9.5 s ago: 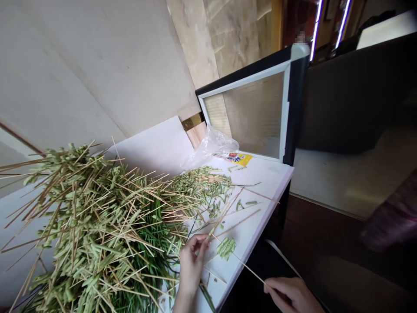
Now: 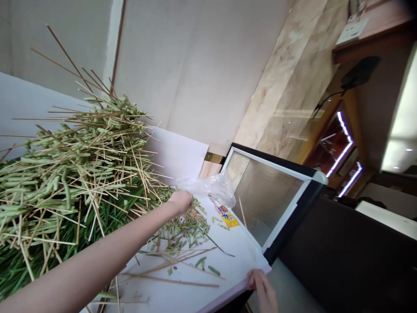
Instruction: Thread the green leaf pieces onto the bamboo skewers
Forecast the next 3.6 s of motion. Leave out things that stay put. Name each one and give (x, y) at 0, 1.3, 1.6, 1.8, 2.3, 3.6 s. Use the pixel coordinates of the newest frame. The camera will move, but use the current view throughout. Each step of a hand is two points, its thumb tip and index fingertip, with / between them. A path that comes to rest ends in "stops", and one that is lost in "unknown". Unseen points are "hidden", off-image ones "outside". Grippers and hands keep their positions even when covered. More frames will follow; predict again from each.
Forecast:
thin bamboo skewer: (246, 228) hidden hidden (189, 298) (187, 299) (196, 297)
small green leaf piece: hidden (177, 236) (179, 235) (179, 238) (179, 239) (199, 283)
left hand: (189, 208)/(189, 209) (177, 239)/(173, 241) (179, 239)/(175, 242) (179, 240)/(176, 241) (179, 241)/(176, 244) (195, 287)/(198, 292)

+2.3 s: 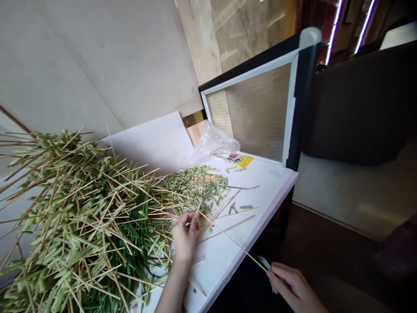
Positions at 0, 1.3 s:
small green leaf piece: (197, 211) (232, 229)
left hand: (198, 213)/(199, 215) (229, 235)/(235, 236)

